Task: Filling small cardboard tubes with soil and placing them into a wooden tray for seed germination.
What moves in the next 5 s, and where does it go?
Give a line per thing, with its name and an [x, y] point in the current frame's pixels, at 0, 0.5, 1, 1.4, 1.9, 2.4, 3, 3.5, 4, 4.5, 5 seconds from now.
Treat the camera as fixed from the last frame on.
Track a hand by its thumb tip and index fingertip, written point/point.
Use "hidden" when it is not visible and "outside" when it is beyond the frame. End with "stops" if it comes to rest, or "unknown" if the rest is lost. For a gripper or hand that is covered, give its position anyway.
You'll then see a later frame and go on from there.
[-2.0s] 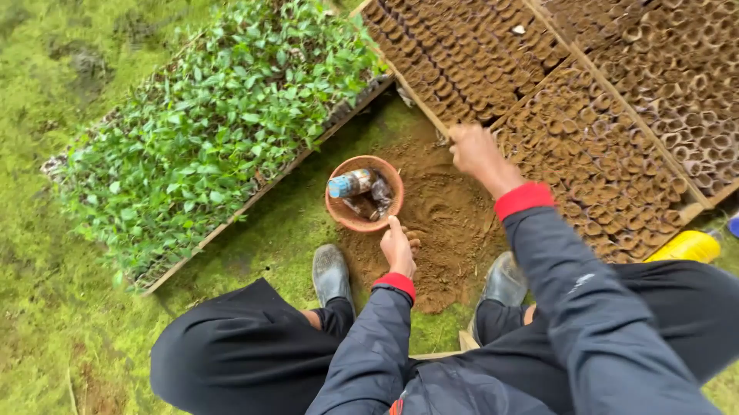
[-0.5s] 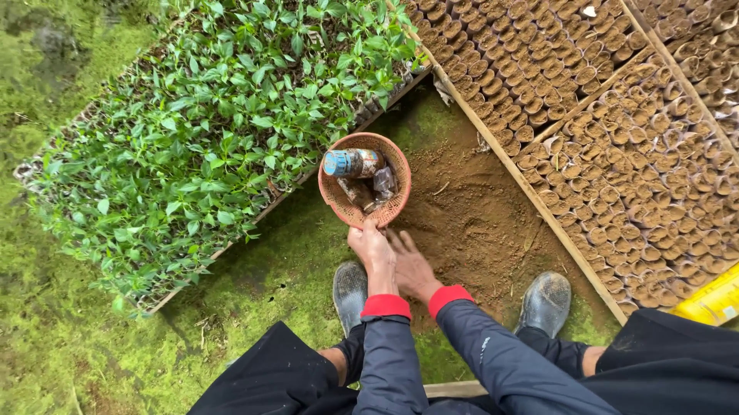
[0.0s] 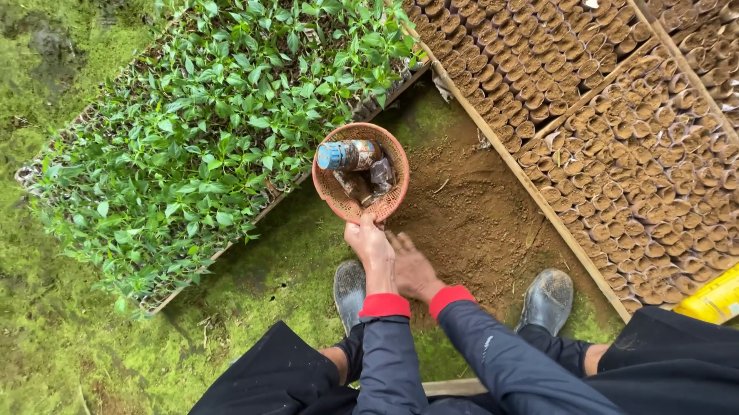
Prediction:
round orange plastic basket: [360, 173] [363, 170] [371, 167] [387, 181] [393, 196] [385, 193] stops
short wooden stick: hidden hidden hidden hidden hidden hidden [571, 256] [507, 375] stops
left hand: [373, 215]/[363, 206] [374, 211]/[366, 210] [383, 208]/[375, 210] [394, 219]/[388, 214] [393, 231]/[386, 224] [426, 237]/[413, 233] [441, 241]/[425, 228] [433, 235]/[425, 225] [446, 244]/[443, 237] [471, 304]/[473, 299] [466, 304]/[463, 302]
right hand: [378, 268]/[371, 242] [391, 272]/[388, 249] [403, 201]/[405, 179] [428, 247]/[442, 225] [486, 218]/[511, 203] [487, 213]/[507, 195] [527, 232]/[530, 236] [464, 284]/[463, 288] [459, 187]/[459, 184] [485, 145]/[487, 146] [489, 173]/[483, 169]

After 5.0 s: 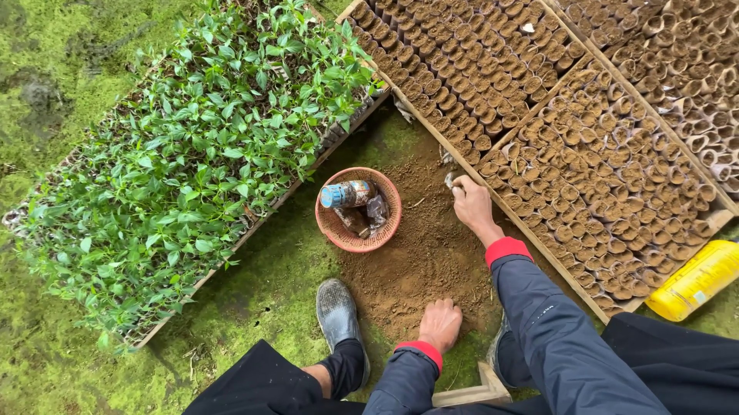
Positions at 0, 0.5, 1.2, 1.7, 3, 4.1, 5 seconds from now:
crumpled white plastic scrap: [449, 180] [449, 192] [449, 208] [449, 315] [449, 376] stops
left hand: [450, 318]/[448, 316] [449, 315]/[447, 310] [451, 310]/[450, 307] [454, 354]/[454, 352] [412, 265]/[392, 252] [378, 278]/[363, 270] [374, 282]/[359, 276]
right hand: [458, 190]/[452, 187] [431, 202]/[425, 196] [451, 203]/[450, 200] [452, 312]/[450, 310] [417, 223]/[431, 195] [407, 292]/[404, 260] [403, 343]/[394, 308]

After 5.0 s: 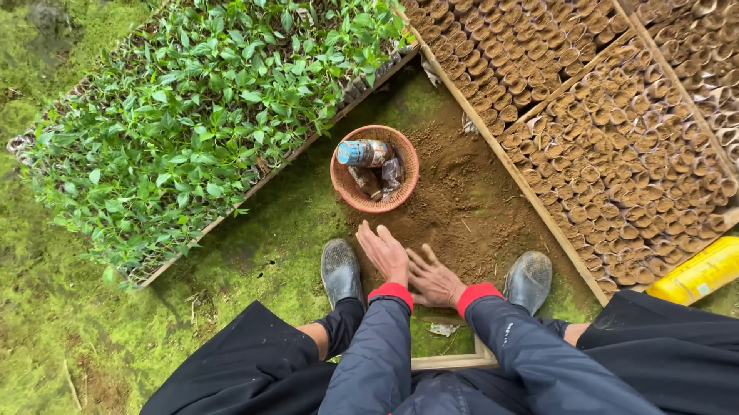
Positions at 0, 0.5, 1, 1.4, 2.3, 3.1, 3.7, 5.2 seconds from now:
left hand: [380, 230]/[365, 223] [392, 226]/[366, 226] [417, 197]/[397, 189] [409, 204]/[402, 197] [384, 199]/[384, 200] [417, 216]/[427, 220] [447, 197]/[449, 197] [406, 182]/[403, 188]
right hand: [403, 293]/[398, 258] [463, 216]/[490, 206] [439, 183]/[460, 166] [421, 152]/[426, 124] [441, 190]/[443, 187] [454, 183]/[454, 188] [479, 194]/[434, 192] [436, 184]/[437, 180]

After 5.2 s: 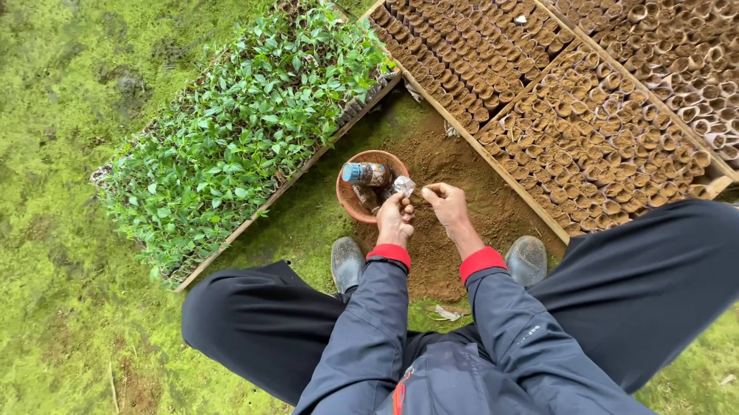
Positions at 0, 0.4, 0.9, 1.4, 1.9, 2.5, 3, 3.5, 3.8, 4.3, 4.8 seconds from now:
small seedling tube sleeve: [403, 187] [417, 193] [425, 201] [421, 203] [419, 200] [423, 194] stops
left hand: [400, 191]/[398, 196] [414, 198]/[409, 203] [416, 193]/[418, 198] [409, 195]/[411, 199] [406, 194]/[411, 197] [408, 190]/[412, 193] [407, 191]/[411, 195] [411, 191]/[414, 194] stops
right hand: [424, 189]/[425, 186] [424, 189]/[426, 188] [430, 196]/[433, 194] [442, 192]/[445, 191] [440, 208]/[439, 206] [431, 191]/[437, 183] [428, 193]/[435, 187] [427, 188]/[435, 188] [426, 195]/[434, 189] [434, 184]/[438, 185] [435, 184]/[433, 179]

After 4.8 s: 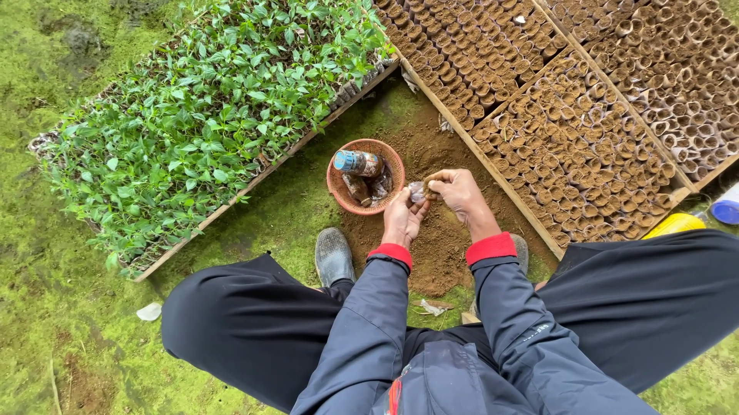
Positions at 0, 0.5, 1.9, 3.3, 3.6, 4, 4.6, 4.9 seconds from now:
left hand: [404, 187]/[407, 188] [404, 186]/[405, 188] [405, 182]/[412, 182] [403, 178]/[411, 174] [409, 178]/[414, 169] [404, 180]/[411, 172] [394, 180]/[402, 171] [394, 181]/[403, 171]
right hand: [430, 182]/[428, 177] [434, 188]/[429, 178] [420, 184]/[425, 181] [417, 190]/[416, 189] [416, 185]/[416, 185] [413, 196]/[410, 192] [426, 203]/[432, 183] [424, 214]/[418, 193]

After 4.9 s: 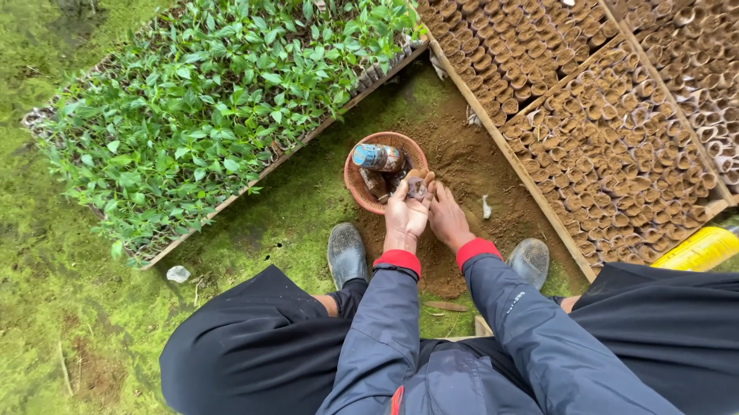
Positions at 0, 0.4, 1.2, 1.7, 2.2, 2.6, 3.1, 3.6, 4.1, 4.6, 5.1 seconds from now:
small seedling tube sleeve: [417, 188] [418, 181] [427, 184] [434, 184] [435, 181] [433, 184] [439, 189] [439, 188] [439, 192] [433, 183] [436, 179]
left hand: [403, 179]/[413, 168] [404, 173]/[416, 164] [414, 174]/[424, 165] [418, 174]/[428, 166] [418, 174]/[429, 165] [419, 174]/[432, 165] [432, 171]/[442, 168] [423, 173]/[438, 164] [428, 177]/[438, 174] [417, 175]/[426, 165] [417, 172]/[430, 163]
right hand: [432, 213]/[428, 191] [453, 188]/[453, 186] [439, 184]/[434, 176] [441, 186]/[435, 174] [443, 185]/[436, 173] [429, 193]/[428, 187] [442, 194]/[441, 189] [436, 202]/[432, 187] [439, 195]/[438, 192] [440, 234]/[443, 209] [467, 191]/[469, 185]

